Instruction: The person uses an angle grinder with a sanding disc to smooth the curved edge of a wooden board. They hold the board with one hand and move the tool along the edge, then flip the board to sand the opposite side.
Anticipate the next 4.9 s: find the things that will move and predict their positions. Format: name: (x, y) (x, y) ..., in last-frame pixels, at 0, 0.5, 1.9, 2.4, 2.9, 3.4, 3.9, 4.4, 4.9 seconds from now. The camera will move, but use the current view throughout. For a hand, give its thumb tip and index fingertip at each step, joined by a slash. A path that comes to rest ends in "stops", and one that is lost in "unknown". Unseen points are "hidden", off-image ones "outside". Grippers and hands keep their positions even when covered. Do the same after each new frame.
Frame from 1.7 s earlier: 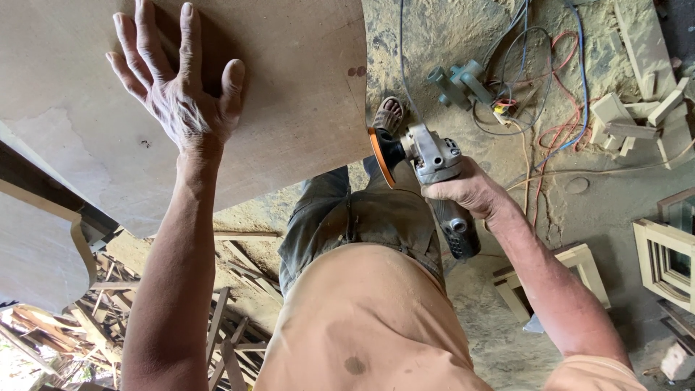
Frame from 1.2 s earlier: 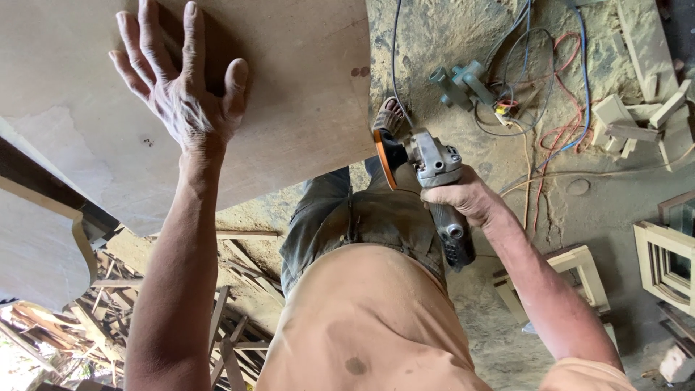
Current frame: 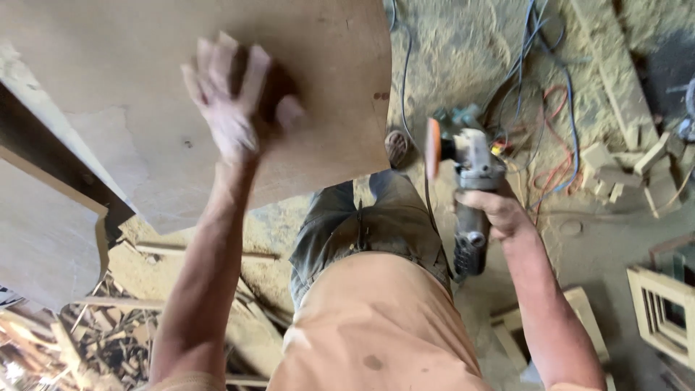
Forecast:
angle grinder with orange sanding disc: (475, 190) (552, 192) (497, 52) (439, 21) outside outside outside outside outside
wooden board with curved edge: (223, 87) (193, 152) (195, 63) (176, 5) outside (146, 13) (141, 17) (133, 9) (136, 7)
left hand: (237, 76)/(264, 56) (285, 233)/(309, 200) outside outside outside outside outside stops
right hand: (458, 198)/(458, 185) (529, 187)/(528, 172) (462, 35)/(461, 34) (418, 41)/(419, 38) outside outside outside outside outside

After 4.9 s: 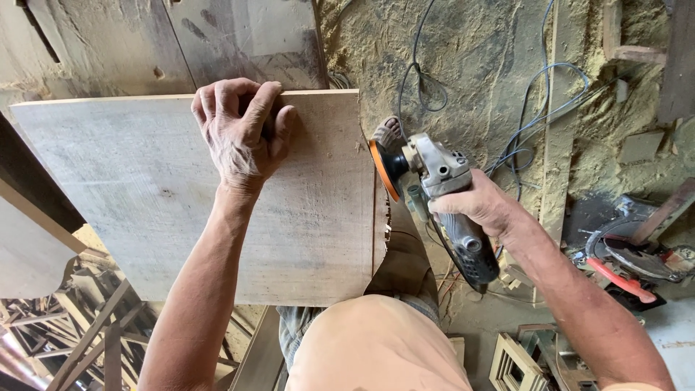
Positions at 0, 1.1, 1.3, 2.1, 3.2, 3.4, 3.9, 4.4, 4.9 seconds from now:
angle grinder with orange sanding disc: (450, 195) (448, 191) (448, 201) (421, 276) (441, 186) (438, 172) (437, 193) (445, 247) (444, 304)
wooden board with curved edge: (215, 198) (216, 196) (215, 195) (218, 201) (218, 198) (219, 197) (219, 199) (216, 198) (225, 212)
left hand: (291, 109)/(279, 89) (290, 102)/(279, 85) (293, 102)/(280, 85) (302, 113)/(287, 105) (297, 111)/(282, 93) (297, 112)/(284, 92) (298, 112)/(285, 92) (302, 111)/(286, 97) (384, 158)/(374, 131)
right hand: (429, 210)/(432, 198) (431, 210)/(431, 198) (432, 220)/(430, 203) (405, 287)/(403, 275) (416, 192)/(419, 172) (410, 181)/(414, 163) (416, 206)/(419, 192) (428, 257)/(426, 239) (430, 306)/(429, 298)

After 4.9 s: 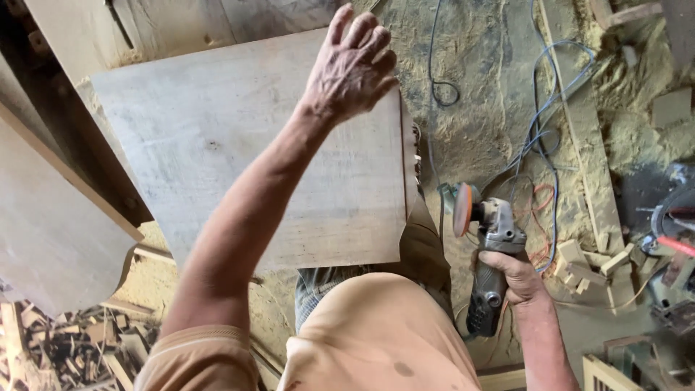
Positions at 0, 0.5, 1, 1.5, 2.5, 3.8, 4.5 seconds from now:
angle grinder with orange sanding disc: (497, 252) (499, 259) (504, 262) (499, 266) (484, 285) (433, 288) (435, 289)
wooden board with curved edge: (266, 150) (278, 147) (283, 142) stops
left hand: (402, 82)/(389, 56) (397, 82)/(386, 81) (411, 139)/(397, 123) (395, 207)/(384, 201) (400, 271)/(399, 261) (367, 158)/(368, 124) (370, 160)/(370, 126)
right hand: (483, 257)/(480, 251) (485, 262)/(483, 253) (489, 261)/(487, 253) (476, 261)/(481, 254) (463, 280)/(467, 271) (420, 296)/(414, 280) (421, 296)/(419, 288)

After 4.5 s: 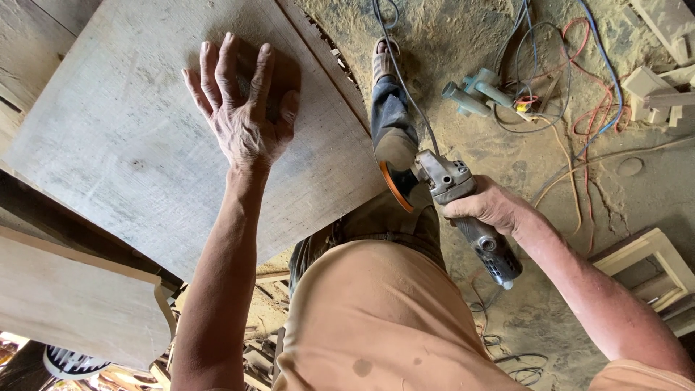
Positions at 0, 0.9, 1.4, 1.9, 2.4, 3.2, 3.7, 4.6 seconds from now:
wooden board with curved edge: (193, 124) (198, 123) (197, 122) (202, 116) (208, 115) stops

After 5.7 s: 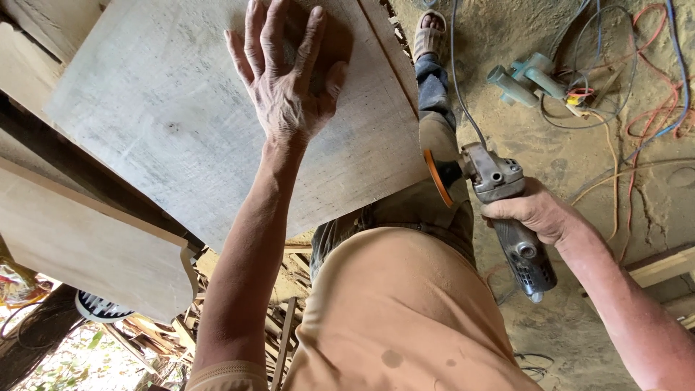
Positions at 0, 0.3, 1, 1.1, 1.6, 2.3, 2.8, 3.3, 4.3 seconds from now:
angle grinder with orange sanding disc: (504, 201) (505, 199) (516, 202) (534, 205) (574, 181) (596, 58) (613, 17) (596, 90) (534, 246)
left hand: (341, 58)/(319, 15) (343, 60)/(317, 13) (341, 55)/(312, 12) (368, 99)/(365, 77) (440, 183)/(422, 164) outside/(360, 30) outside outside/(374, 0) (398, 161)/(408, 157)
right hand: (484, 215)/(478, 201) (488, 213)/(483, 201) (501, 221)/(492, 204) (519, 218)/(509, 195) (551, 188)/(550, 178) (566, 76)/(570, 60) (580, 35)/(584, 24) (569, 104)/(575, 91) (508, 240)/(509, 234)

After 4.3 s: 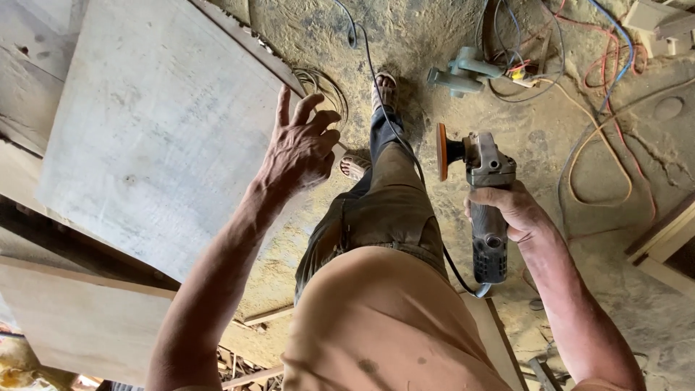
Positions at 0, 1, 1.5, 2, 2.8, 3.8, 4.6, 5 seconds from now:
angle grinder with orange sanding disc: (489, 191) (418, 152) (408, 145) (420, 152) (416, 149) (416, 142) (408, 144) (416, 149)
wooden board with curved edge: (174, 125) (178, 108) (166, 108) (166, 108) (167, 108) (173, 105) (167, 107) (167, 108)
left hand: (324, 148)/(333, 143) (267, 76)/(243, 36) stops
right hand: (461, 193)/(464, 190) (403, 165)/(402, 160) (397, 161)/(395, 156) (409, 169)/(406, 164) (405, 168)/(405, 159) (403, 157)/(396, 148) (396, 162)/(370, 126) (406, 169)/(405, 158)

